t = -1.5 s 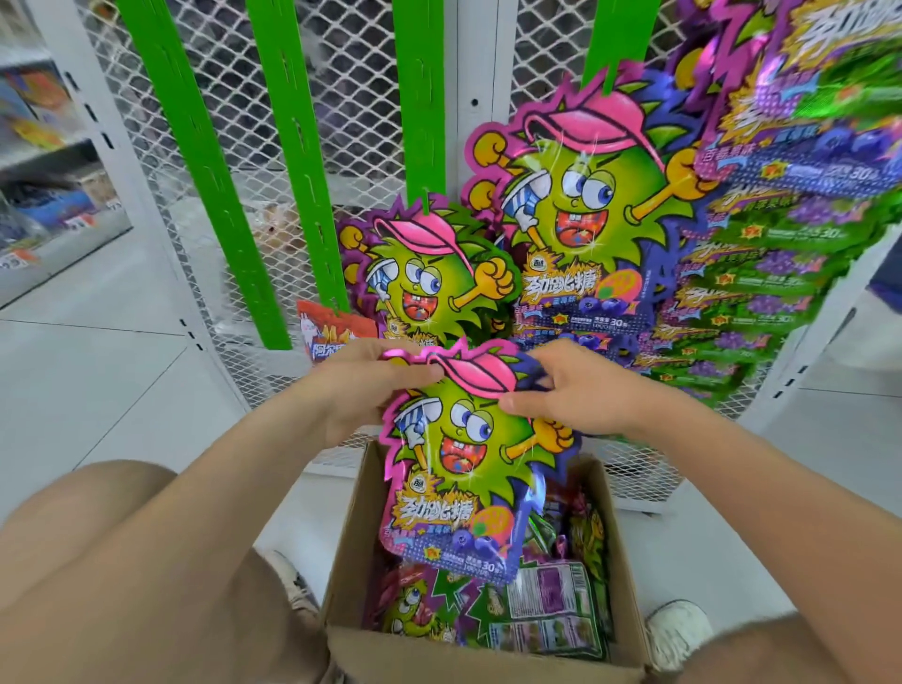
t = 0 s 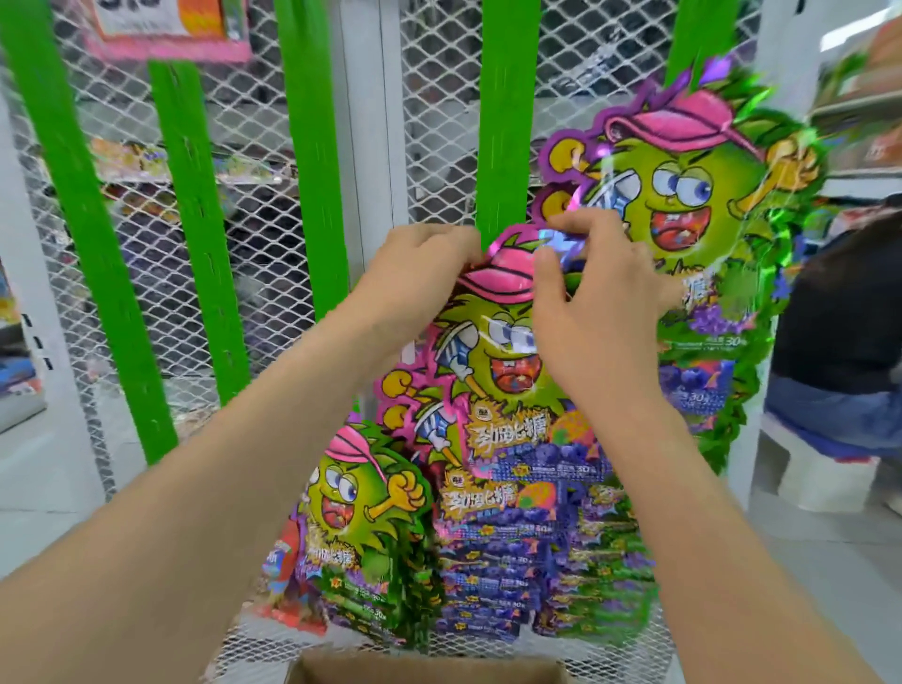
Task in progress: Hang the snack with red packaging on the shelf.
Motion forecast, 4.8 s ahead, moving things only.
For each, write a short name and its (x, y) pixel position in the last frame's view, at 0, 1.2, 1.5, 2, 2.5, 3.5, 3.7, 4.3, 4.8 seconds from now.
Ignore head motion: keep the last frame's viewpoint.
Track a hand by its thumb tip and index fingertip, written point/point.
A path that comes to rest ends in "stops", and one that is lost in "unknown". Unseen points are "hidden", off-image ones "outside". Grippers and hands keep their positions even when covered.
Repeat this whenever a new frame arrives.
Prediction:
blue and pink monster candy bag: (519, 360) (447, 407) stops
green and purple monster candy bag: hidden outside outside outside outside outside outside (312, 547) (312, 489)
left hand: (475, 255)/(476, 273) (447, 517)/(450, 513) outside outside outside (348, 576)/(360, 615) (347, 557)/(349, 576) (312, 404)/(330, 399) (292, 356)/(307, 390)
right hand: (552, 248)/(560, 220) (464, 537)/(461, 536) outside outside outside (422, 603)/(416, 611) (402, 561)/(397, 565) (365, 472)/(373, 447) (340, 362)/(353, 354)

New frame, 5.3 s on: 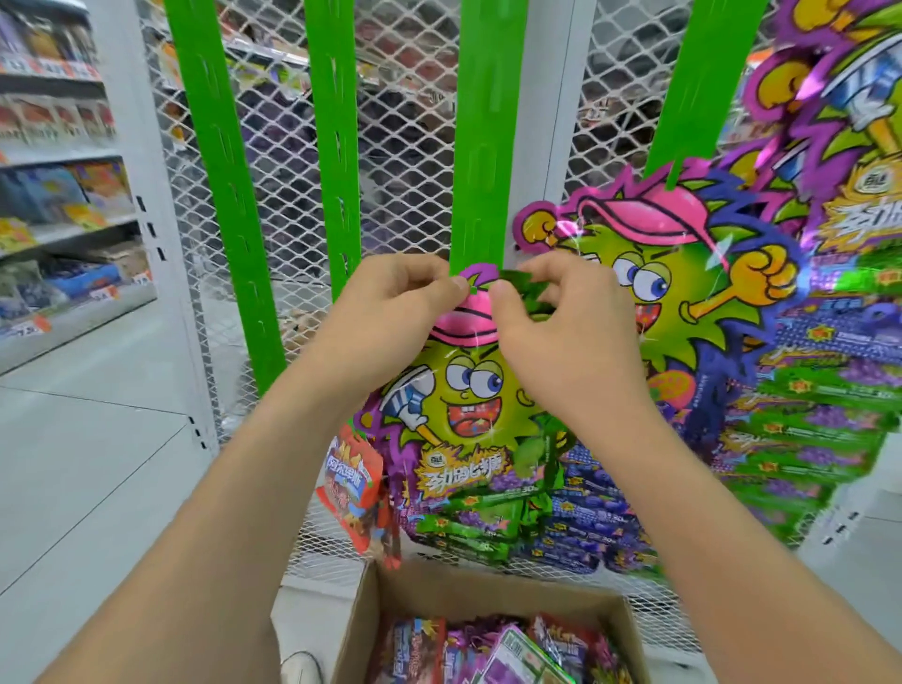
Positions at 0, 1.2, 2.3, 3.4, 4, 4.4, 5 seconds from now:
green and purple monster candy bag: (475, 402) (475, 480) stops
green and purple monster candy bag: hidden outside (513, 590) (478, 341) (480, 371) (476, 361) (476, 361)
left hand: (464, 283)/(452, 319) outside (454, 464)/(439, 500) (463, 179)/(459, 231) (469, 225)/(468, 270) (466, 348)/(474, 336) outside
right hand: (494, 279)/(501, 284) (608, 645)/(627, 654) (548, 548)/(591, 549) (511, 199)/(541, 249) (500, 237)/(539, 279) (535, 350)/(531, 337) (589, 667)/(603, 677)

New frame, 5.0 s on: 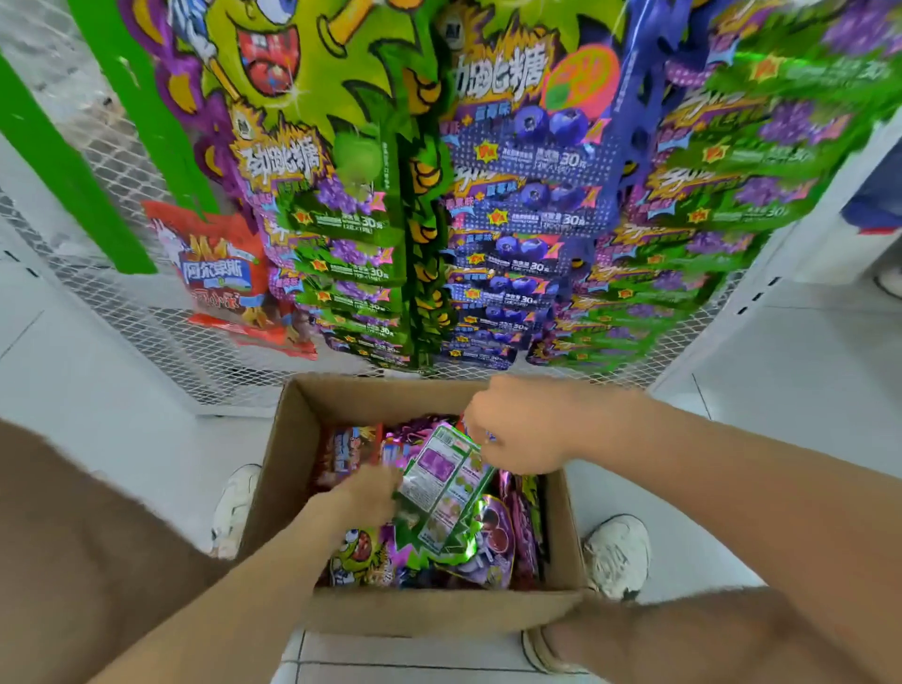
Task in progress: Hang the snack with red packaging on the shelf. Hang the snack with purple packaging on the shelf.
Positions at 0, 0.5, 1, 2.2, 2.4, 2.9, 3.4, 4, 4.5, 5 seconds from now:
green and purple monster candy bag: (440, 491) (438, 495) (445, 478) (337, 265) (325, 93) outside outside outside outside outside
left hand: (391, 501)/(391, 486) (401, 513)/(383, 480) (412, 445)/(408, 421) (270, 102)/(266, 87) outside outside outside outside (424, 366)/(414, 359) (443, 519)/(445, 508)
right hand: (490, 439)/(503, 445) (472, 435)/(483, 442) (457, 453)/(479, 443) (414, 136)/(419, 139) outside outside unknown

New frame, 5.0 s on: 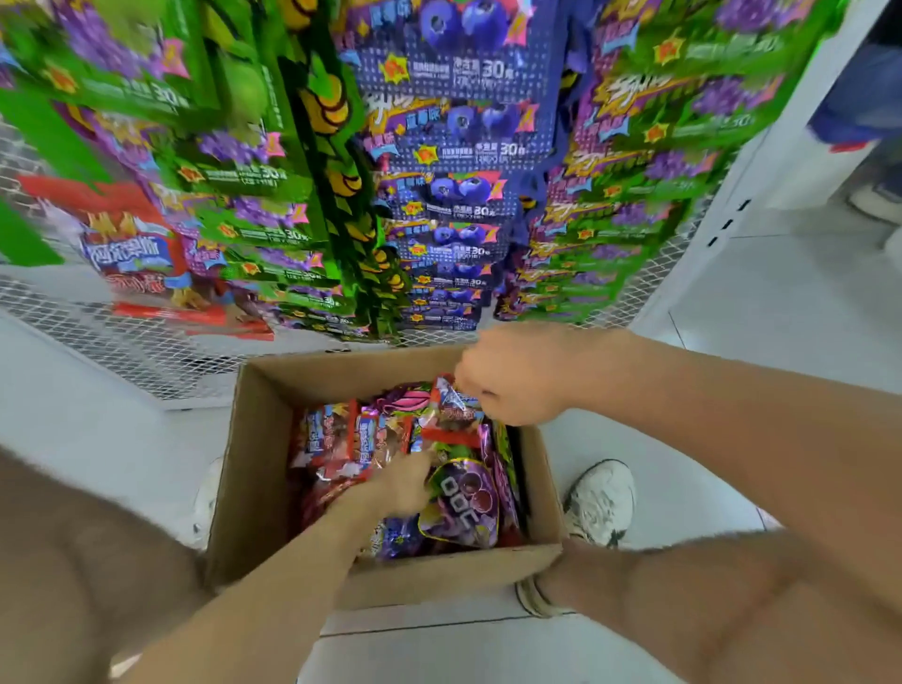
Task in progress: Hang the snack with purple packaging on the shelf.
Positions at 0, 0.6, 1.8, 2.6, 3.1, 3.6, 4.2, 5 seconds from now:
purple grape gummy pouch: (459, 501) (434, 457) outside outside outside (20, 402) (26, 405) (73, 395)
left hand: (426, 486)/(428, 475) (418, 416)/(419, 424) outside outside outside outside/(26, 323) outside/(43, 324) outside/(17, 309)
right hand: (491, 385)/(502, 394) (467, 377)/(477, 379) (0, 250)/(27, 259) (4, 305)/(15, 305) outside/(53, 298) outside/(74, 321) outside/(39, 333) outside/(90, 322)

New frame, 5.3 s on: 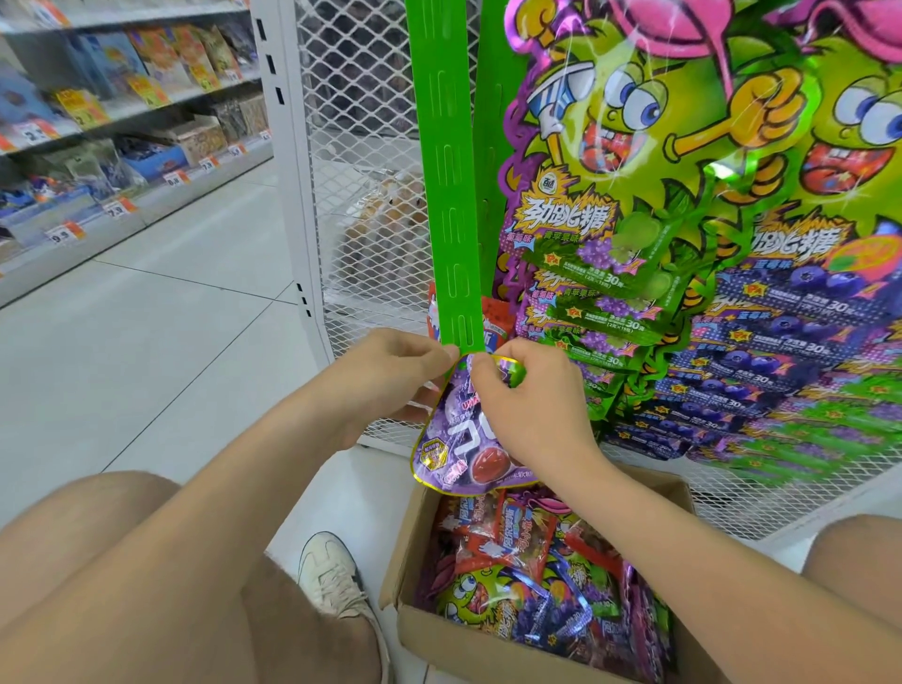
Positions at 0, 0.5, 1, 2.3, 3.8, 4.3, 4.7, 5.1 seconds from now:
purple grape gummy pouch: (465, 432) (464, 429) (477, 429) (363, 330) stops
red candy packet: (521, 532) (521, 532) (521, 532) (521, 532) (504, 520) (508, 369) (518, 385) (466, 385)
left hand: (458, 349)/(460, 377) (457, 349)/(459, 377) (462, 339)/(466, 365) (402, 441)/(400, 428) (502, 479)/(493, 494) (458, 318)/(455, 308) (467, 242)/(472, 243) (448, 255)/(442, 296)
right hand: (481, 351)/(505, 391) (483, 349)/(496, 388) (487, 350)/(499, 382) (533, 472)/(543, 488) (531, 571)/(554, 513) (543, 391)/(569, 406) (554, 357)/(531, 341) (485, 342)/(474, 322)

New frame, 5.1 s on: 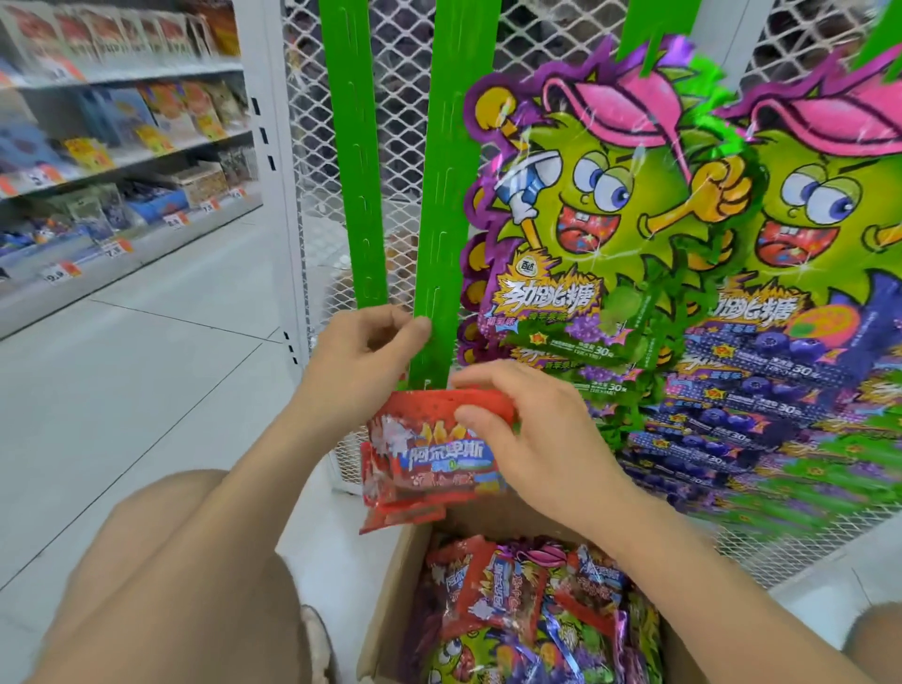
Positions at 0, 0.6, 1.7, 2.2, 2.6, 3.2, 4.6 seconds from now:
red candy packet: (444, 447) (435, 404) (445, 367) stops
red candy packet: (496, 590) (496, 590) (496, 590) (490, 576) (488, 587) (494, 442) (447, 330)
left hand: (429, 316)/(422, 356) (439, 337)/(429, 365) (489, 580)/(474, 591) unknown
right hand: (463, 403)/(453, 382) (459, 335)/(473, 323) (571, 591)/(577, 603) (506, 613)/(512, 548) (497, 603)/(509, 602) (499, 408)/(499, 425) (470, 265)/(472, 305)

